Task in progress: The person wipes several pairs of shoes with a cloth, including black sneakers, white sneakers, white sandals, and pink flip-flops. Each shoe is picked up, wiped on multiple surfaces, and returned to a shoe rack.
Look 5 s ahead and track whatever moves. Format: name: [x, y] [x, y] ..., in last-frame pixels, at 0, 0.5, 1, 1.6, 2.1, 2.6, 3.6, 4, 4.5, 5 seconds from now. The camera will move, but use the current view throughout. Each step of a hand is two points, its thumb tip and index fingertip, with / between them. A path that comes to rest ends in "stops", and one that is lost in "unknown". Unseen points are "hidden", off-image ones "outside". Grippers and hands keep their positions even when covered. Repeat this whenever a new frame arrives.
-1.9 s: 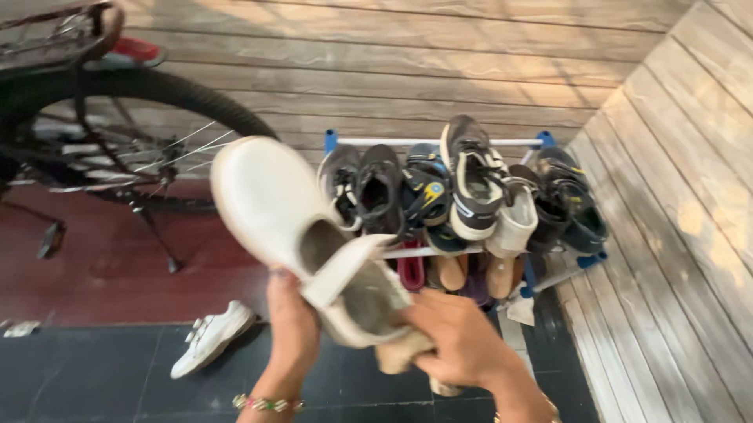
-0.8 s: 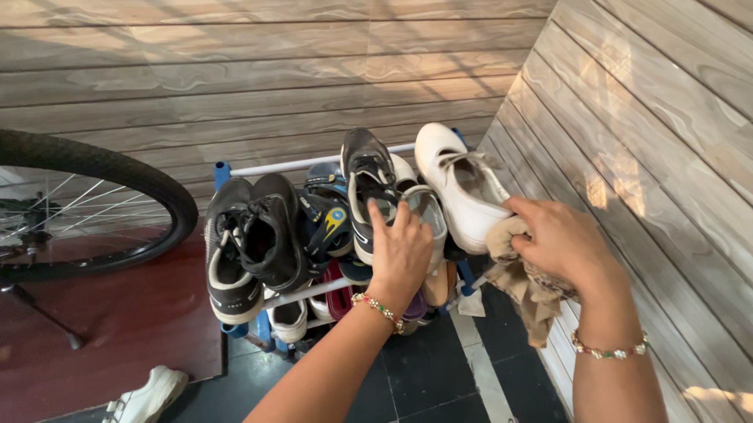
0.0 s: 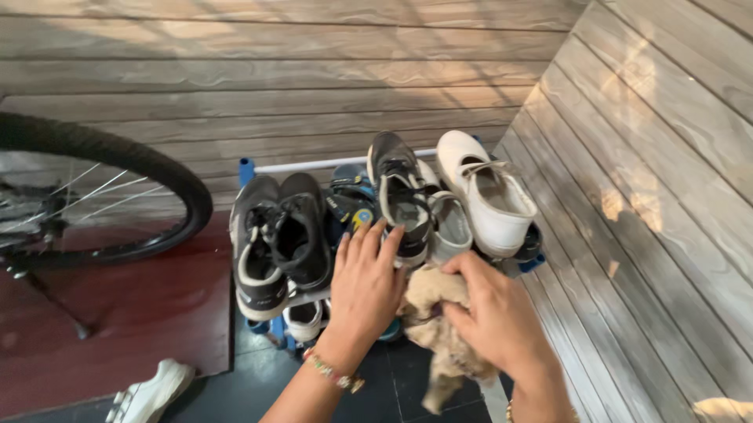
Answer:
white two-strap velcro sneaker: [149, 395] [149, 395] [149, 395] [148, 395] [196, 416] [144, 393] outside outside outside outside
beige cloth: [442, 327] [251, 388] outside [192, 405] outside outside outside outside outside outside
left hand: [402, 268]/[397, 225] [236, 406]/[236, 382] outside [177, 419]/[145, 413] outside outside outside outside outside outside
right hand: [445, 302]/[451, 267] [265, 405]/[260, 383] [194, 420]/[184, 399] [168, 385]/[151, 352] [215, 420]/[209, 398] [190, 414]/[169, 401] outside outside outside outside

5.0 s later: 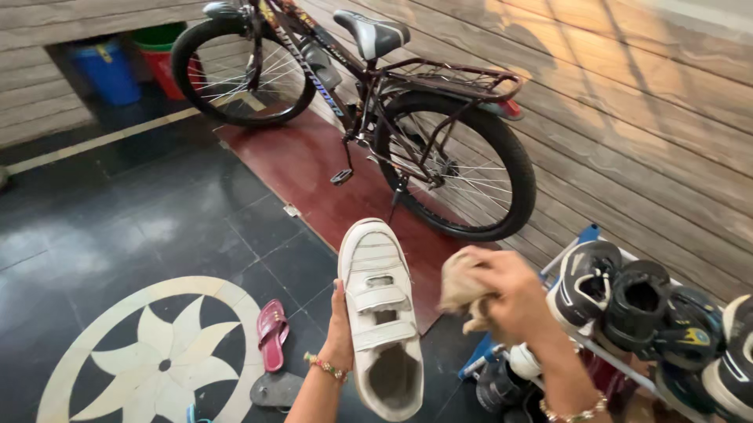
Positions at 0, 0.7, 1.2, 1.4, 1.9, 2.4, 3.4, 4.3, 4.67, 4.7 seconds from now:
white two-strap velcro sneaker: [381, 317] [399, 335] [400, 341] [385, 337] [370, 317] [368, 322] [360, 303] [387, 309] [374, 284] [369, 283]
beige cloth: [466, 286] [469, 288] [417, 260] [439, 289] [388, 271] [393, 270] [434, 280] [408, 246] [415, 274] [421, 281]
left hand: [339, 282]/[385, 274] [375, 294]/[404, 292] [370, 302]/[401, 302] [354, 299]/[390, 296] [327, 280]/[377, 269] [330, 277]/[371, 272] [330, 269]/[367, 262] [346, 278]/[382, 271] [326, 262]/[361, 248] [323, 262]/[359, 247]
right hand: [485, 293]/[458, 266] [432, 307]/[404, 286] [431, 284]/[403, 269] [461, 289]/[436, 270] [406, 304]/[383, 268] [419, 294]/[395, 267] [445, 269]/[429, 237] [405, 258]/[402, 234] [425, 288]/[404, 257] [428, 290]/[409, 258]

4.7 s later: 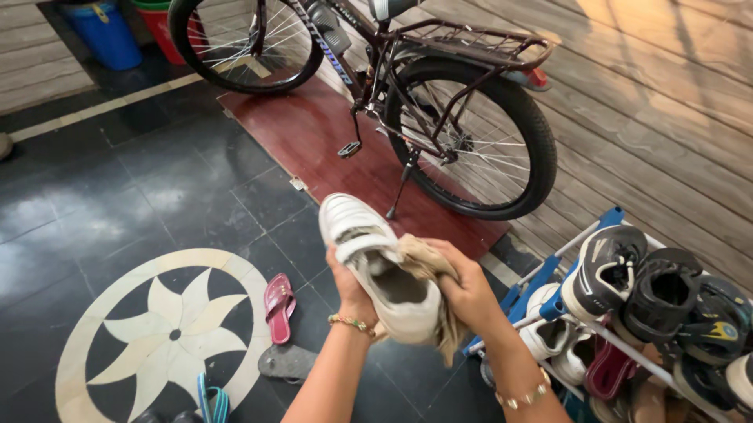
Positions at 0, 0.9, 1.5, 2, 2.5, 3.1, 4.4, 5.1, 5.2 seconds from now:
white two-strap velcro sneaker: [376, 267] [363, 248] [386, 265] [375, 256] [359, 263] [346, 278] [417, 288] [416, 298] [408, 286]
beige cloth: [432, 268] [413, 280] [444, 285] [392, 312] [404, 263] [411, 317] [466, 293] [460, 258] [465, 282]
left hand: [329, 244]/[368, 229] [344, 258]/[375, 239] [350, 255]/[395, 239] [377, 270]/[404, 258] [351, 267]/[338, 259] [314, 273]/[348, 253] [389, 274]/[429, 284] [389, 281]/[413, 268] [382, 274]/[409, 264]
right hand: [438, 278]/[419, 243] [416, 304]/[409, 281] [452, 289]/[442, 267] [382, 335]/[361, 314] [422, 288]/[402, 257] [418, 337]/[408, 311] [476, 323]/[458, 285] [453, 274]/[448, 239] [465, 280]/[459, 249]

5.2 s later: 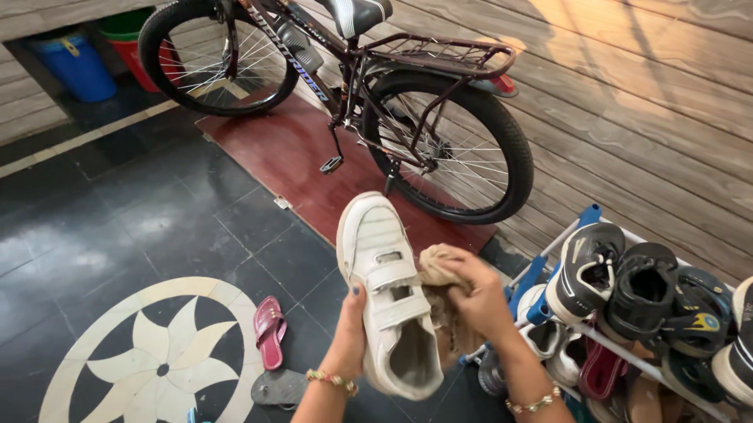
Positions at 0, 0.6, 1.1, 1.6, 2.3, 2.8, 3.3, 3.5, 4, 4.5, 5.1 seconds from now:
white two-strap velcro sneaker: [388, 296] [421, 308] [419, 315] [414, 319] [420, 325] [416, 326] [416, 332] [434, 333] [487, 347] [559, 383] [541, 323]
beige cloth: [445, 288] [442, 225] [435, 258] [439, 253] [430, 255] [425, 259] [431, 255] [465, 250] [573, 279] [643, 322] [659, 314]
left hand: [360, 286]/[389, 273] [413, 303]/[400, 274] [410, 305]/[403, 276] [393, 302]/[406, 289] [403, 311]/[413, 295] [399, 308]/[411, 294] [397, 313]/[413, 302] [415, 317]/[430, 305] [470, 329]/[490, 331] [545, 351]/[557, 357] [518, 303]/[547, 314]
right hand: [445, 285]/[436, 255] [438, 246]/[428, 210] [454, 283]/[425, 269] [463, 275]/[440, 252] [444, 274]/[419, 267] [439, 279]/[414, 265] [444, 276]/[418, 257] [476, 276]/[450, 250] [574, 312]/[567, 268] [650, 360]/[645, 312] [650, 349]/[664, 297]

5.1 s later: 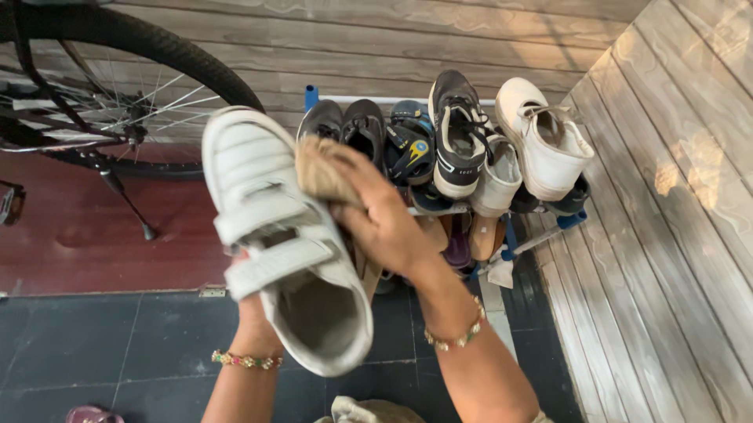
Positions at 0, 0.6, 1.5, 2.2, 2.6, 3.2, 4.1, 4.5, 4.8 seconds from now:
white two-strap velcro sneaker: [282, 239] [285, 205] [303, 192] [306, 197] [349, 217] [337, 237] [297, 261] [209, 245] [140, 239]
beige cloth: [327, 176] [347, 190] [395, 239] [420, 240] [404, 159] [370, 173] [332, 174] [282, 210] [311, 237]
left hand: [243, 243]/[286, 224] [236, 212]/[292, 181] [270, 200]/[313, 173] [267, 205]/[314, 180] [312, 220]/[355, 212] [310, 241]/[331, 217] [276, 277]/[285, 247] [180, 282]/[225, 238] [125, 296]/[172, 216]
right hand: [341, 213]/[320, 158] [350, 208]/[335, 162] [382, 268]/[355, 260] [412, 242]/[413, 222] [401, 169]/[391, 136] [399, 187]/[351, 167] [357, 196]/[309, 147] [311, 239]/[266, 198] [332, 244]/[297, 204]

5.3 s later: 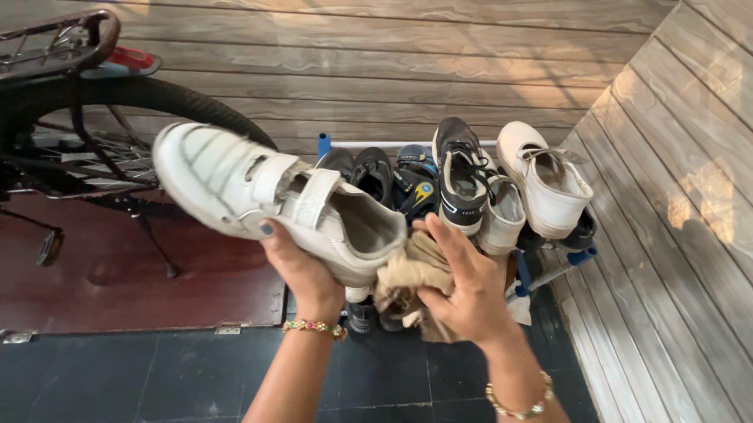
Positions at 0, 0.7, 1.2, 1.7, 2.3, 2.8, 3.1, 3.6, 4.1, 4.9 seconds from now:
white two-strap velcro sneaker: [280, 202] [416, 159] [412, 158] [414, 170] stops
beige cloth: [414, 282] [423, 250] [420, 237] [460, 260] [447, 269] [407, 276] [318, 279] [253, 289] [254, 276] [246, 309]
left hand: [264, 223]/[282, 190] [404, 195]/[393, 165] [389, 220]/[407, 173] [418, 224]/[425, 174] [415, 232]/[425, 189] [390, 297]/[399, 243] [302, 272]/[309, 242] [217, 282]/[222, 253] [200, 296]/[181, 260] [198, 260]/[191, 236]
right hand: [417, 284]/[420, 219] [426, 235]/[435, 206] [423, 219]/[427, 188] [464, 235]/[479, 185] [448, 259]/[466, 238] [414, 267]/[423, 237] [343, 322]/[348, 251] [306, 282]/[306, 264] [304, 258]/[300, 241] [282, 295]/[283, 285]

